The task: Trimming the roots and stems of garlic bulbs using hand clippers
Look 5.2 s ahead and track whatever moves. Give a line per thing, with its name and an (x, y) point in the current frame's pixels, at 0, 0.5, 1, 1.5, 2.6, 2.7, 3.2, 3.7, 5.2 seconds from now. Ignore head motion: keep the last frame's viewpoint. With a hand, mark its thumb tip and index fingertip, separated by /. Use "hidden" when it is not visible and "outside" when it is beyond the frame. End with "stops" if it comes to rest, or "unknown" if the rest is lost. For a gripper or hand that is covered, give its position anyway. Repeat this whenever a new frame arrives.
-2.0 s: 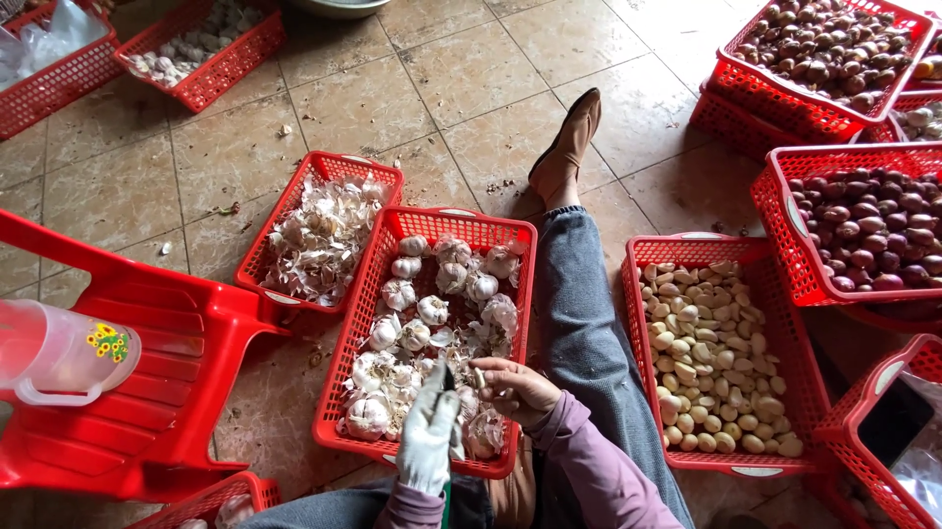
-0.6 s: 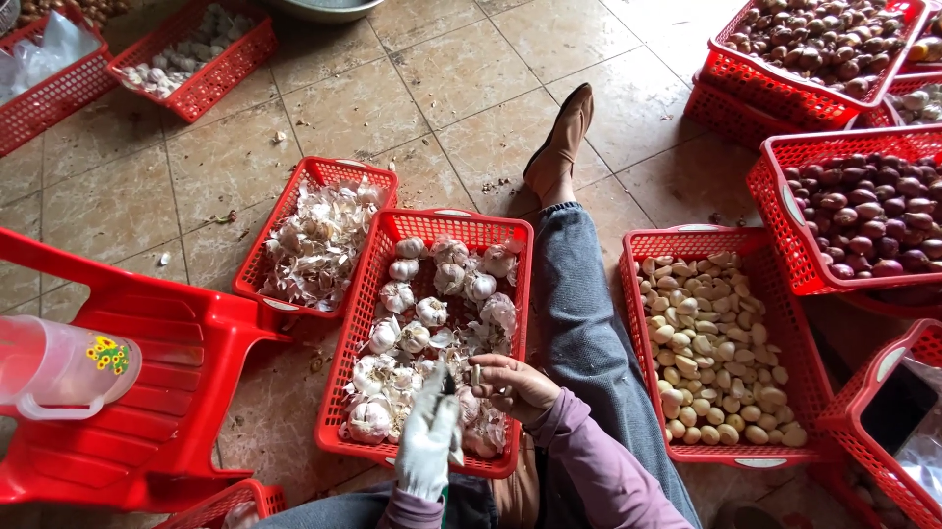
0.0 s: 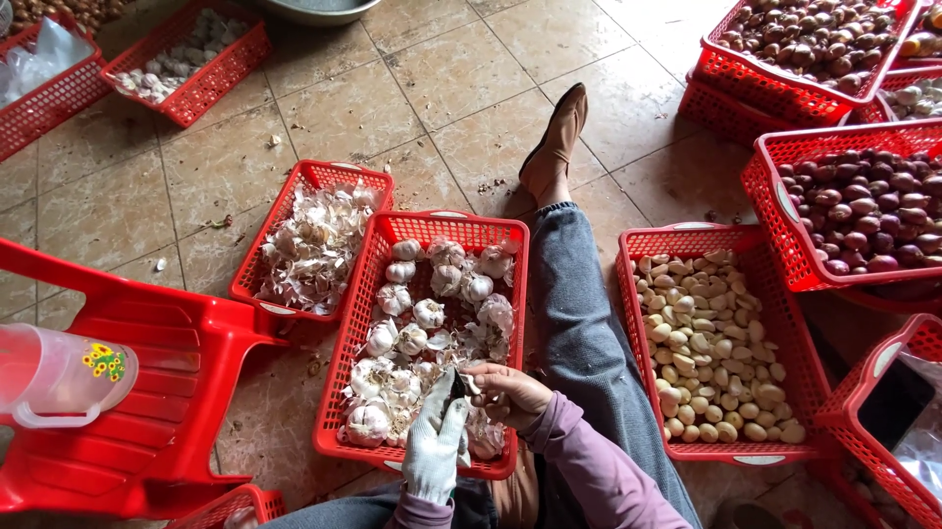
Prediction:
green-handled clippers: (455, 432) (461, 433) (450, 443) (468, 446) (448, 449) (445, 448) (461, 428) (466, 427) (465, 445)
garlic clove: hidden hidden hidden (479, 362) (469, 377) (470, 375) (476, 372) (478, 372) (463, 373)
left hand: (460, 406)/(448, 370) (469, 409)/(464, 371) (450, 404)/(437, 366) (483, 414)/(473, 363) (448, 399)/(435, 360) (442, 399)/(429, 363) (472, 412)/(465, 375) (479, 414)/(469, 374) (446, 489)/(440, 452)
right hand: (480, 382)/(467, 372) (485, 378)/(474, 369) (535, 329)/(522, 322) (490, 371)/(477, 354) (482, 381)/(466, 362) (484, 381)/(470, 361) (485, 376)/(475, 360) (488, 374)/(479, 360) (467, 382)/(461, 363)

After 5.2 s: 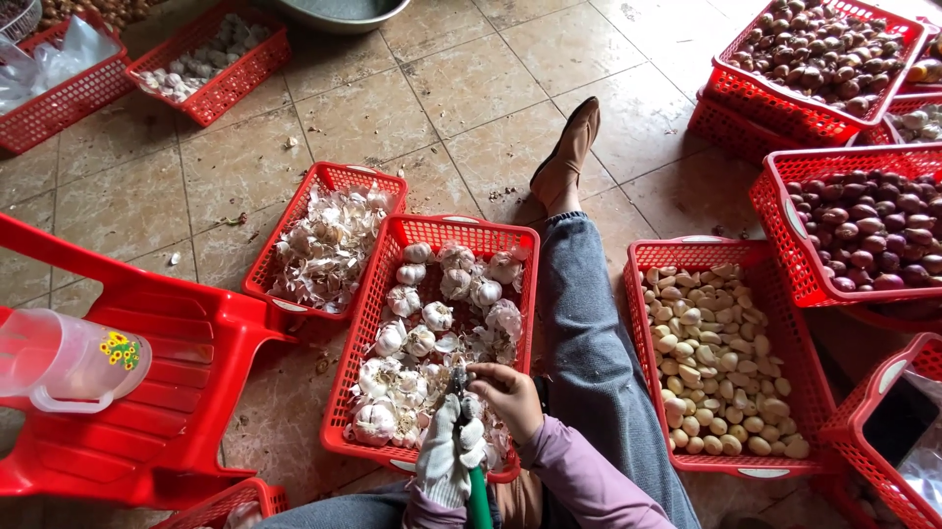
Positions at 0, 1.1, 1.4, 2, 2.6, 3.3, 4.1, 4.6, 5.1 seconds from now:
garlic clove: (469, 376) (488, 384) hidden hidden hidden hidden hidden hidden hidden
garlic clove: hidden hidden hidden (487, 369) (480, 381) (483, 388) (470, 380) (487, 364) (488, 372)
left hand: (450, 492)/(445, 454) (457, 401)/(449, 365) (451, 404)/(443, 371) (490, 424)/(479, 372) (462, 409)/(455, 373) (462, 409)/(456, 372) (452, 410)/(462, 392) (444, 405)/(443, 373) (484, 424)/(483, 383)
right hand: (473, 386)/(468, 367) (495, 385)/(482, 381) (554, 334)/(554, 317) (498, 376)/(481, 350) (493, 381)/(479, 372) (492, 387)/(480, 375) (482, 379)/(470, 367) (497, 362)/(486, 354) (500, 370)/(496, 367)

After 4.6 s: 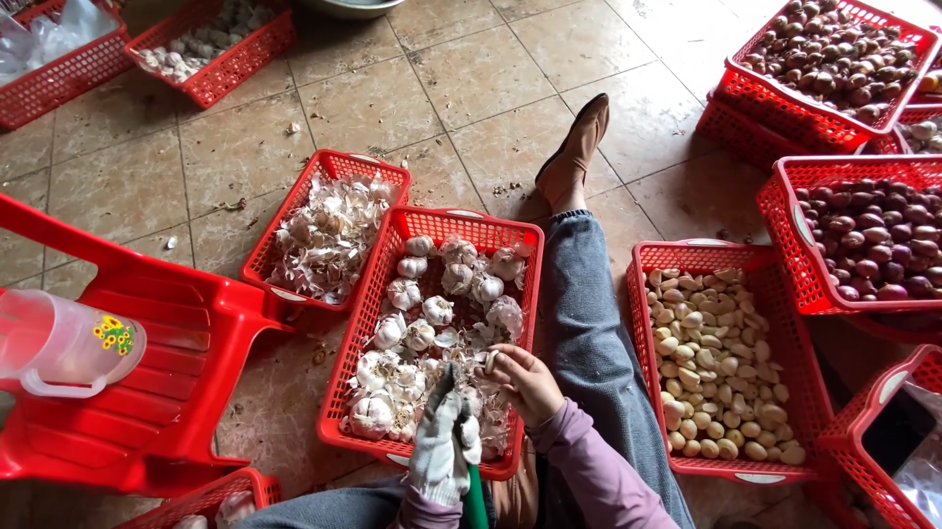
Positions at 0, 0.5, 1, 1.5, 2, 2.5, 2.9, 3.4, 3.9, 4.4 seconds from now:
green-handled clippers: (467, 453) (478, 426) (482, 422) (480, 425) (483, 436) (461, 450) (460, 449) (467, 446) (480, 445) (477, 438)
left hand: (448, 400)/(448, 367) (489, 421)/(489, 379) (495, 419)/(487, 374) (494, 417)/(491, 379) (493, 412)/(491, 378) (461, 403)/(448, 357) (458, 399)/(447, 360) (471, 400)/(460, 359) (489, 412)/(477, 362) (487, 407)/(484, 368)
right hand: (502, 358)/(490, 349) (504, 366)/(499, 363) (506, 363)/(502, 364) (506, 364)/(503, 364) (501, 363)/(483, 367) (496, 372)/(488, 362) (502, 372)/(502, 371) (522, 369)/(519, 333) (506, 357)/(495, 344) (498, 370)/(482, 357)

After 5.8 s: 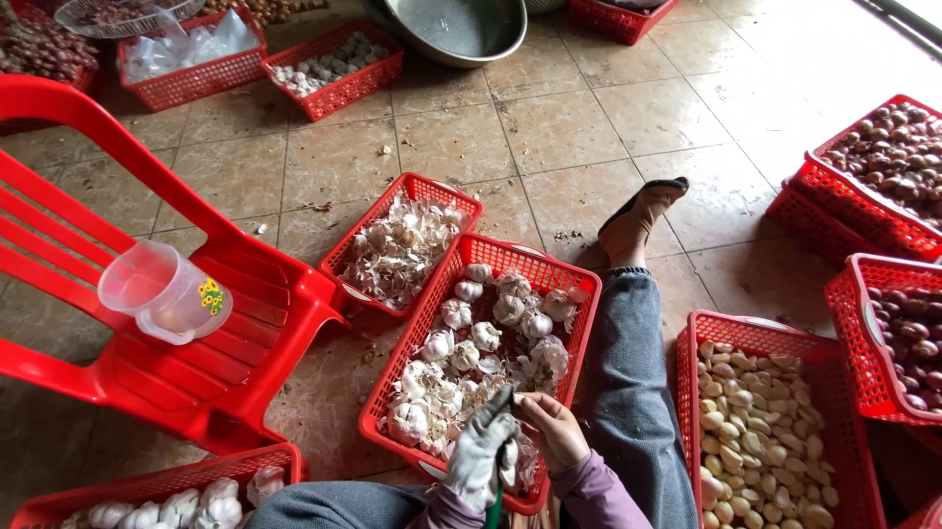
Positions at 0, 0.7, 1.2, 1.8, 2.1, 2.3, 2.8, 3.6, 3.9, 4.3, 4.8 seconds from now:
green-handled clippers: (499, 458) (495, 463) (496, 474) (497, 465) (510, 444) (512, 441) (496, 472) (447, 457) (401, 436) (422, 440) (460, 460)
garlic bulb: (465, 356) (465, 356) (465, 356) (465, 356) (465, 356) (465, 356) (465, 356) (465, 356) (465, 356) (456, 345) (497, 378)
left hand: (503, 421)/(506, 392) (511, 430)/(512, 394) (499, 417)/(492, 380) (519, 435)/(519, 390) (524, 437)/(520, 397) (525, 438)/(522, 400) (505, 420)/(504, 385) (429, 389)/(429, 361) (391, 390)/(399, 363) (399, 388)/(425, 396) (478, 414)/(475, 367)
right hand: (528, 404)/(519, 400) (522, 409)/(523, 397) (535, 401)/(536, 387) (534, 402)/(523, 384) (533, 402)/(526, 395) (535, 401)/(528, 397) (543, 407)/(536, 398) (520, 396)/(509, 383) (477, 406)/(471, 390) (463, 358)/(447, 340) (513, 375)/(491, 343)

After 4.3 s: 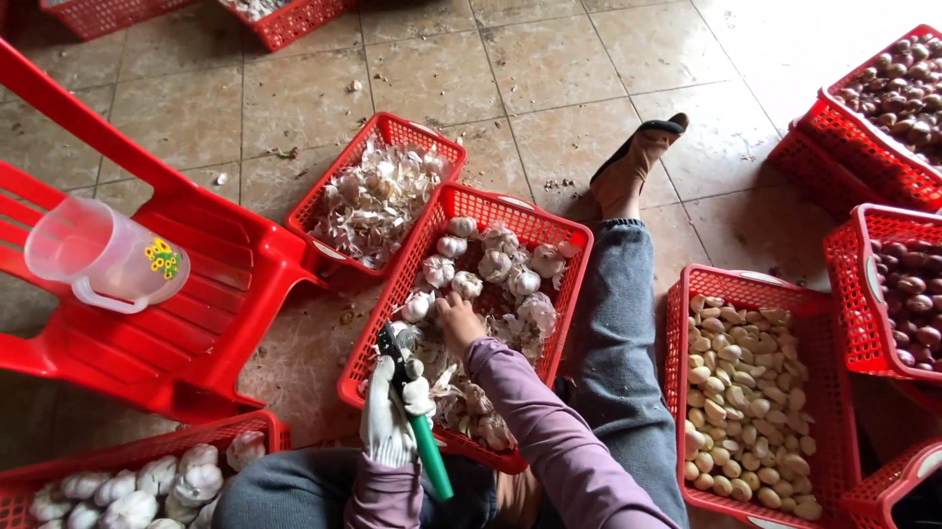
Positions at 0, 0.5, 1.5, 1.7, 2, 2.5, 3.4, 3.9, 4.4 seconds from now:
green-handled clippers: (415, 411) (456, 433) (511, 443) (499, 433) (489, 442) (487, 441) (476, 438) (494, 414) (500, 415)
garlic bulb: (446, 309) (491, 346) (533, 366) (530, 373) (535, 390) (538, 399) (540, 395) (537, 400) (541, 403)
left hand: (389, 359)/(417, 367) (474, 387)/(470, 337) (520, 406)/(514, 358) (494, 387)/(510, 398) (505, 400)/(505, 353) (492, 393)/(499, 359) (455, 373)/(488, 344) (509, 404)/(504, 361) (515, 405)/(509, 364)
right hand: (454, 323)/(437, 305) (509, 344)/(484, 310) (542, 339)/(520, 350) (528, 350)/(516, 326) (521, 359)/(509, 355) (522, 369)/(511, 369) (530, 372)/(504, 348) (529, 367)/(504, 356) (525, 363)/(515, 367)

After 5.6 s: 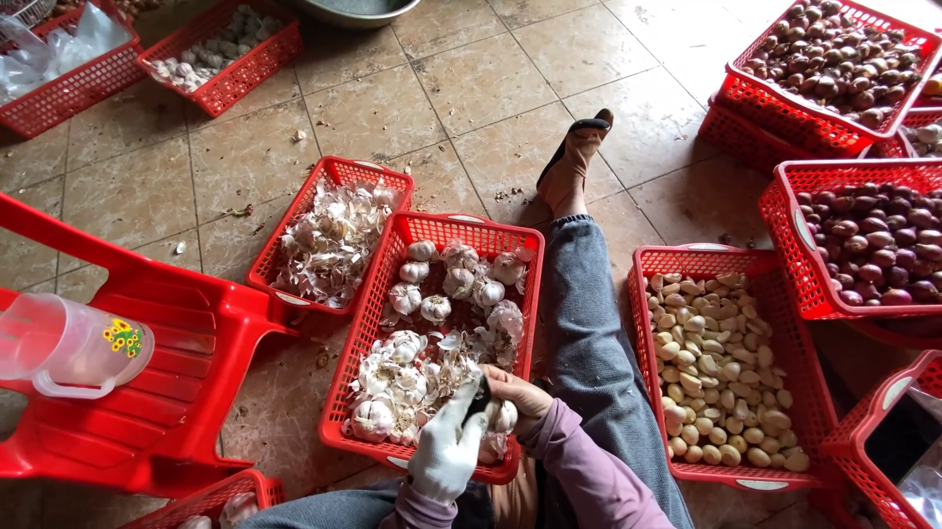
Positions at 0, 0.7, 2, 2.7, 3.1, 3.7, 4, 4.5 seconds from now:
green-handled clippers: (469, 423) (455, 436) (473, 446) (470, 445) (455, 452) (459, 449) (462, 427) (456, 449)
garlic bulb: (502, 416) (490, 409) (493, 376) (481, 379) (490, 396) (496, 404) stops
left hand: (481, 419)/(474, 377) (464, 407)/(450, 365) (489, 425)/(480, 369) (463, 402)/(472, 376) (455, 417)/(459, 375) (463, 410)/(467, 373) (472, 410)/(459, 370) (464, 417)/(467, 376)
right hand: (487, 386)/(477, 380) (473, 386)/(469, 381) (506, 343)/(483, 356) (496, 363)/(490, 352) (480, 372)/(471, 372) (486, 376)/(476, 378) (485, 379)/(477, 378) (477, 391)/(472, 391)

